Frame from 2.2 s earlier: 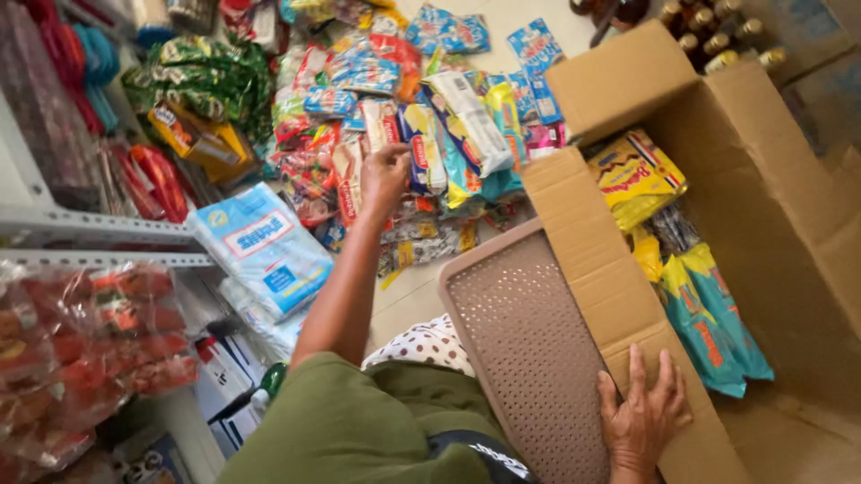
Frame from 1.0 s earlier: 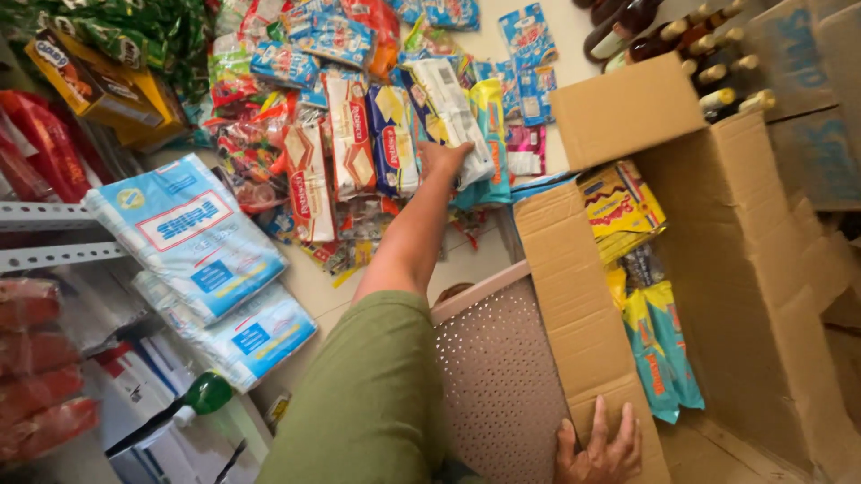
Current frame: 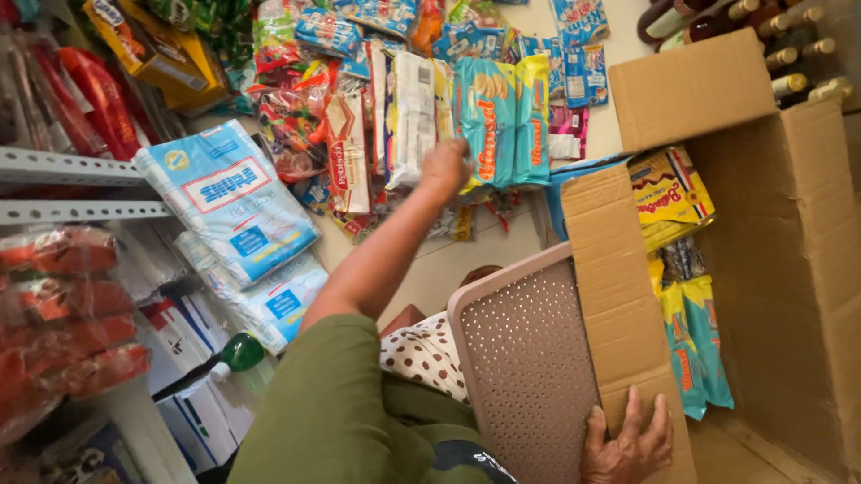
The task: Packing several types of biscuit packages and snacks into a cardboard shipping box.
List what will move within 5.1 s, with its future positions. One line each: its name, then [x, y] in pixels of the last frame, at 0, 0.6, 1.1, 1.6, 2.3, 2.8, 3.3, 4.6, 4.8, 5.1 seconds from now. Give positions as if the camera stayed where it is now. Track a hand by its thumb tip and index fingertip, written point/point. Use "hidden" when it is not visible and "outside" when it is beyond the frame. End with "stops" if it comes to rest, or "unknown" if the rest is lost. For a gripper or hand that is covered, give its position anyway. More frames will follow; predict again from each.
teal and yellow Hansel biscuit pack: [486, 124] [480, 114] [498, 92] [500, 87] [523, 139] [839, 412] outside outside outside outside
left hand: [473, 162]/[467, 154] [452, 180]/[451, 181] [473, 147]/[472, 147] [490, 143]/[490, 138] [455, 96]/[465, 71] [753, 218]/[716, 205] outside [682, 453]/[713, 419] stops
right hand: [596, 408]/[636, 392] [512, 180]/[510, 174] [495, 165]/[488, 136] [503, 144]/[507, 128] [603, 203]/[614, 167] outside outside outside outside outside

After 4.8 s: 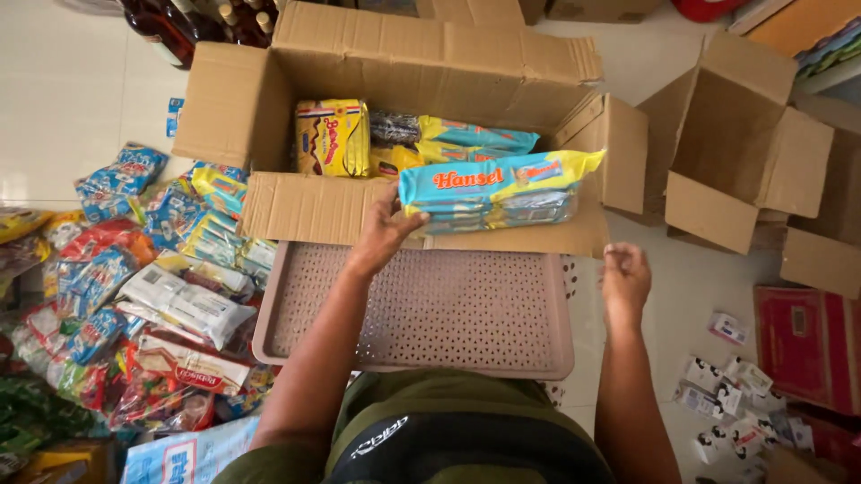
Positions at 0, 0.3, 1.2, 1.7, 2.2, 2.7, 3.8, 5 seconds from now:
teal and yellow Hansel biscuit pack: [492, 191] [493, 191] [506, 206] [488, 187] [473, 223] [469, 246] [483, 227] [542, 70]
left hand: [429, 217]/[417, 181] [430, 218]/[417, 184] [421, 226]/[434, 188] [370, 191]/[387, 167] [375, 198]/[383, 187] [386, 222]/[386, 222] [428, 178]/[423, 171] [492, 114]/[491, 57]
right hand: [606, 252]/[608, 247] [597, 250]/[597, 252] [616, 166]/[571, 183] [565, 214]/[572, 167] [565, 212]/[558, 206] [546, 233]/[551, 228] [548, 226]/[563, 149] [570, 117]/[580, 15]

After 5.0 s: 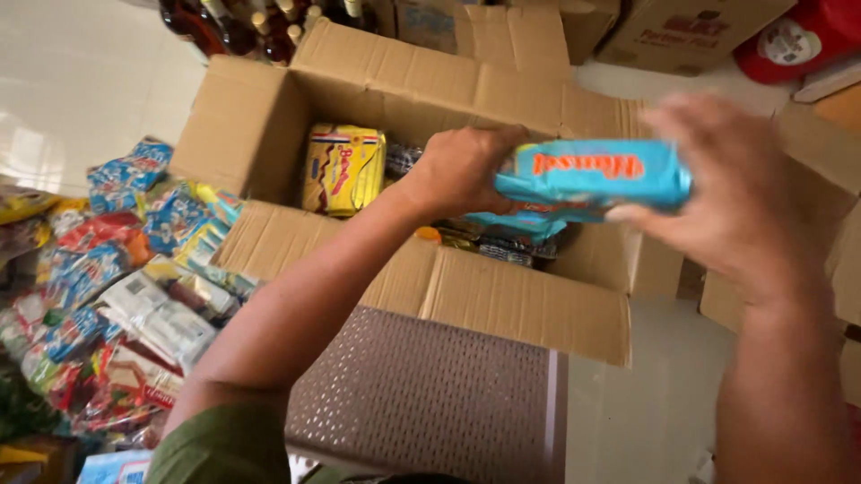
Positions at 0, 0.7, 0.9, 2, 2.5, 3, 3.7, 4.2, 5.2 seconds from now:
teal and yellow Hansel biscuit pack: [592, 177] [528, 218] [520, 229] [501, 250] [497, 234] stops
yellow butter cookie pack: [344, 169] [344, 169] [344, 169] [344, 169] [344, 169] [344, 169] [342, 169] [355, 168] [618, 205]
left hand: [523, 208]/[533, 141] [496, 233]/[513, 204] [493, 237]/[510, 216] [471, 240]/[470, 239] [483, 213]/[485, 206] [478, 209]/[478, 206] [337, 177]/[316, 174] [335, 179]/[331, 183] [548, 249]/[568, 200]
right hand: [618, 229]/[652, 117] [559, 239]/[557, 207] [553, 238]/[544, 220] [521, 256]/[522, 232] [535, 241]/[521, 224] [541, 230]/[529, 203] [382, 183]/[391, 183] [370, 173]/[379, 165] [604, 222]/[653, 180]

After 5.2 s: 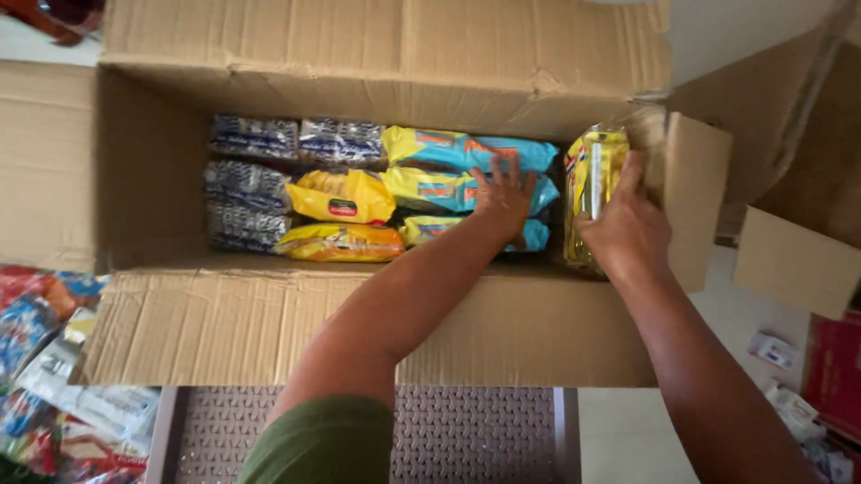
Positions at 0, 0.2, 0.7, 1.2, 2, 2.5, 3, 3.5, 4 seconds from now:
yellow butter cookie pack: [595, 195] [581, 188] [563, 209] [565, 213] [541, 198] stops
blue and white Rebisco cracker packs: [94, 397] [94, 397] [94, 397] [94, 397] [94, 397] [89, 428] [102, 412] outside [67, 482]
left hand: [518, 238]/[534, 174] [504, 230]/[518, 178] [504, 245]/[522, 186] [510, 250]/[489, 185] [324, 299]/[299, 248] [63, 435]/[33, 448] [149, 406]/[48, 449] outside outside
right hand: [580, 217]/[638, 155] [568, 205]/[620, 144] [546, 230]/[573, 208] [544, 227]/[558, 189] [403, 336]/[399, 292] [383, 320]/[369, 293] [392, 307]/[376, 278] [401, 304]/[388, 280] [395, 312]/[381, 288]

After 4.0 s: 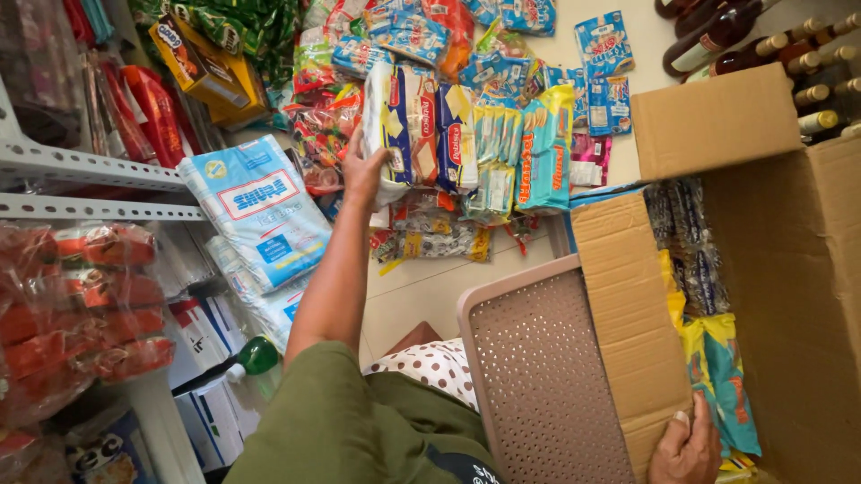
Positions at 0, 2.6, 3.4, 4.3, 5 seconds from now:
blue and white Rebisco cracker packs: [386, 130] outside outside [629, 478] outside
left hand: [389, 151]/[362, 122] outside [757, 457]/[735, 440] [667, 432]/[652, 376] [621, 461]/[679, 461]
right hand: [681, 415]/[696, 396] outside outside outside outside

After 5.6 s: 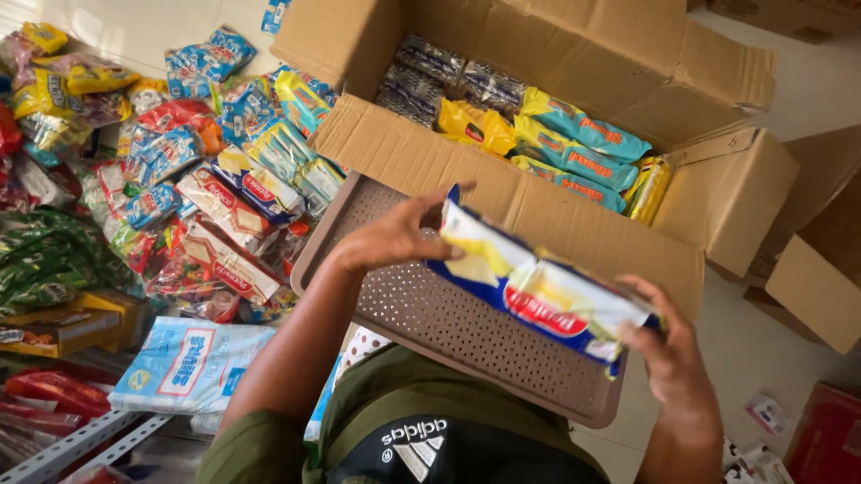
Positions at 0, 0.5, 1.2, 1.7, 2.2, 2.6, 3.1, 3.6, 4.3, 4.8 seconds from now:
blue and white Rebisco cracker packs: [538, 289] [539, 236] [523, 260] [539, 214] [490, 57] [545, 46] [545, 18] [466, 40] [457, 42] [449, 41]
left hand: [461, 258]/[474, 186] [455, 170]/[470, 166] [452, 223]/[461, 184] [460, 185]/[473, 132] [494, 60]/[498, 49] [531, 107]/[561, 38] [491, 71]/outside [427, 40]/[436, 17] [419, 32]/[419, 24] [408, 50]/[408, 42]
right hand: [622, 331]/[619, 284] [654, 252]/[627, 239] [608, 293]/[599, 265] [621, 264]/[626, 217] [540, 159]/[560, 129] [629, 76]/outside [578, 76]/[595, 4] [496, 83]/[506, 39] [483, 82]/[489, 51] [505, 89]/[496, 55]

